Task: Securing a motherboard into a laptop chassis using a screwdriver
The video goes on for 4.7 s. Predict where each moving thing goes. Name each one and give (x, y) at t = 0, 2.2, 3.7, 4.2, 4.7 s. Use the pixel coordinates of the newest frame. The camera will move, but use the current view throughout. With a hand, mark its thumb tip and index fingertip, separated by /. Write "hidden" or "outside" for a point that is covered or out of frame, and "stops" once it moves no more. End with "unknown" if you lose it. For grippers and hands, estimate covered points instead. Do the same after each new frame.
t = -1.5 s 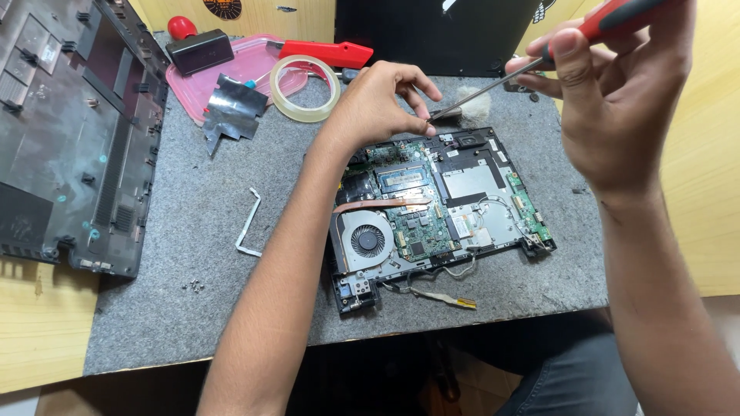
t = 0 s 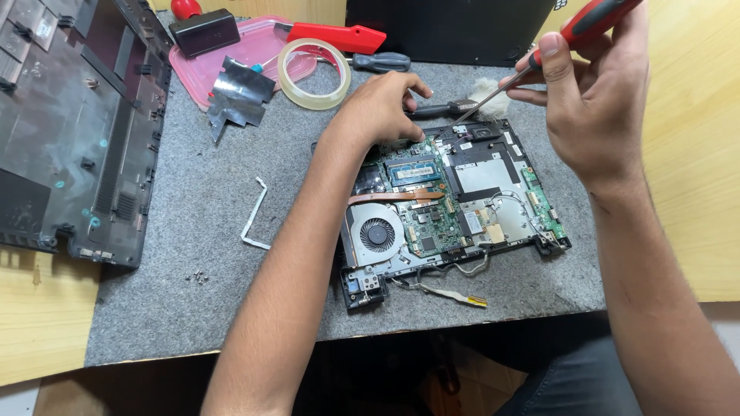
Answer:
red and grey handled screwdriver: (538, 60) hidden (516, 50) (512, 47) (534, 28)
right hand: (547, 31)/(574, 12) (520, 43)/(539, 29) (522, 19)/(542, 8) (521, 19)/(545, 8) outside

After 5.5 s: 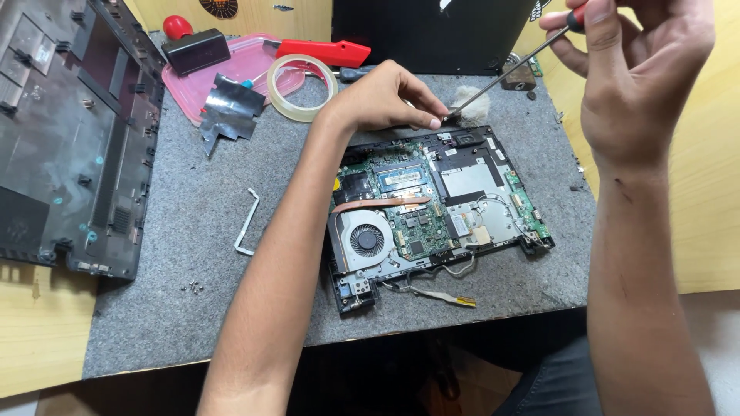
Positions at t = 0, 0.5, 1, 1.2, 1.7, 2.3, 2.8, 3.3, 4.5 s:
red and grey handled screwdriver: (564, 30) (587, 28) (589, 30) (613, 25) (616, 23) (599, 32) (575, 52) (575, 53) (508, 73)
left hand: (440, 129)/(449, 113) (455, 129)/(466, 107) (459, 125)/(468, 109) (461, 121)/(468, 107) (461, 112)/(473, 93) (458, 112)/(468, 93) (453, 119)/(462, 96) (453, 115)/(461, 98) (412, 146)/(429, 114)
right hand: outside outside outside outside outside outside (584, 22)/(633, 3) (594, 15)/(630, 10) (512, 49)/(541, 41)

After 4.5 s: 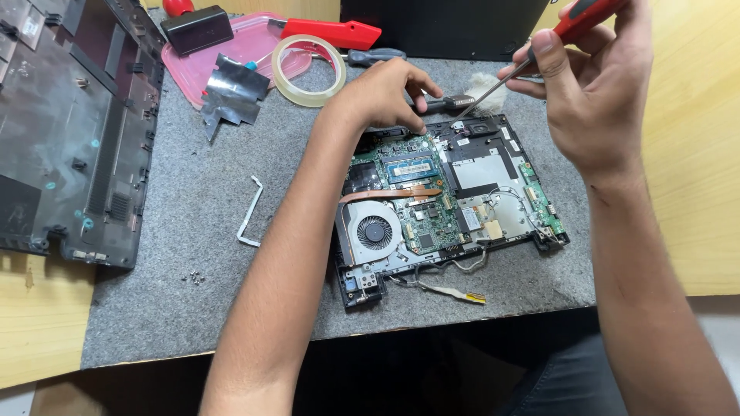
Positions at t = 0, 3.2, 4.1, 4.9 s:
red and grey handled screwdriver: (532, 55) hidden (545, 79) (583, 75)
left hand: (422, 135)/(441, 101) (667, 17)/(620, 20) (424, 129)/(416, 115) (413, 130)/(414, 108)
right hand: (538, 28)/(570, 19) (530, 48)/(556, 44) (574, 51)/(573, 62) (623, 50)/(618, 61)

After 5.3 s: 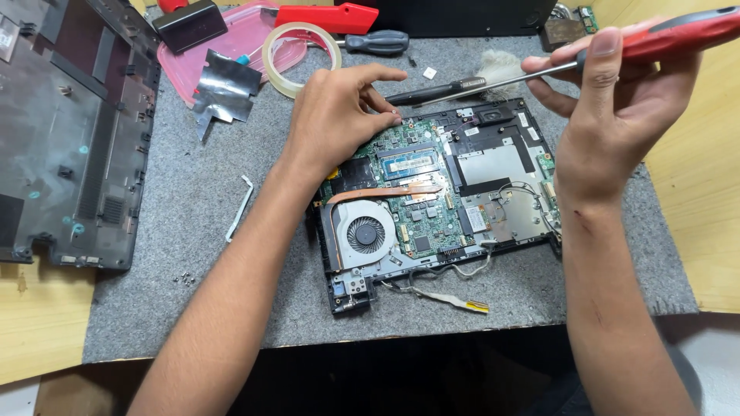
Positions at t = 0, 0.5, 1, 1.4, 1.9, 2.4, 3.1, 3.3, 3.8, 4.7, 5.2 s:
red and grey handled screwdriver: (576, 64) (554, 82) (551, 81) (547, 85) (547, 81) (549, 80) (542, 79) (540, 79) (545, 80) (572, 69) (569, 75)
left hand: (397, 117)/(407, 80) (390, 114)/(418, 71) (389, 118)/(417, 69) (390, 118)/(416, 71) (386, 117)/(417, 75) (391, 116)/(422, 79) (387, 116)/(417, 75) (393, 116)/(414, 78) (404, 125)/(419, 85) (404, 118)/(409, 116) (401, 116)/(406, 114)
right hand: (607, 33)/(627, 27) (583, 46)/(605, 52) (573, 46)/(591, 52) (572, 49)/(597, 54) (570, 48)/(592, 50) (580, 49)/(592, 54) (558, 64)/(558, 61) (551, 63)/(548, 59) (563, 50)/(555, 61) (601, 35)/(581, 55) (590, 49)/(574, 61)

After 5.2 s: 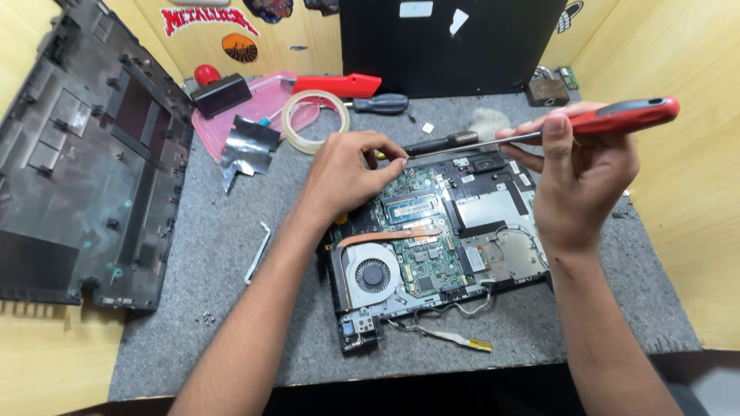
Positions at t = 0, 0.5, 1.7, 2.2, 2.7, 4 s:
red and grey handled screwdriver: (541, 133) (531, 138) (518, 143) (548, 130) (613, 192) (508, 243)
left hand: (400, 165)/(405, 164) (401, 165)/(405, 164) (398, 170)/(404, 168) (406, 184)/(412, 164) (409, 259)/(426, 163) (412, 271)/(424, 156)
right hand: (554, 114)/(545, 121) (541, 122)/(547, 118) (521, 132)/(530, 129) (567, 106)/(564, 111) (639, 164)/(627, 148) (501, 226)/(507, 217)

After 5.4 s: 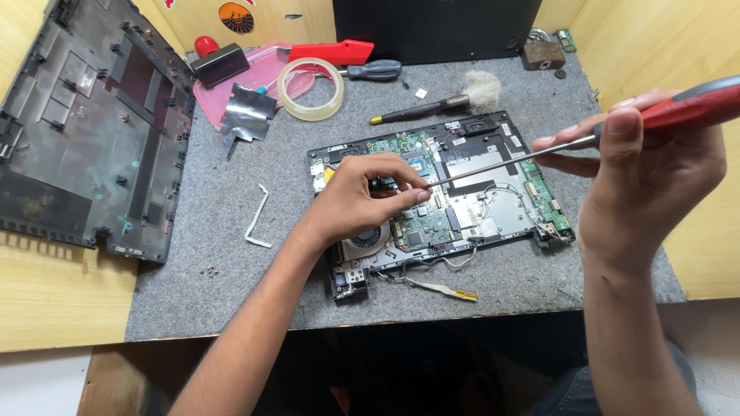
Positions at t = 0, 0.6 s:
right hand: (621, 108)/(621, 107) (612, 113)/(596, 121)

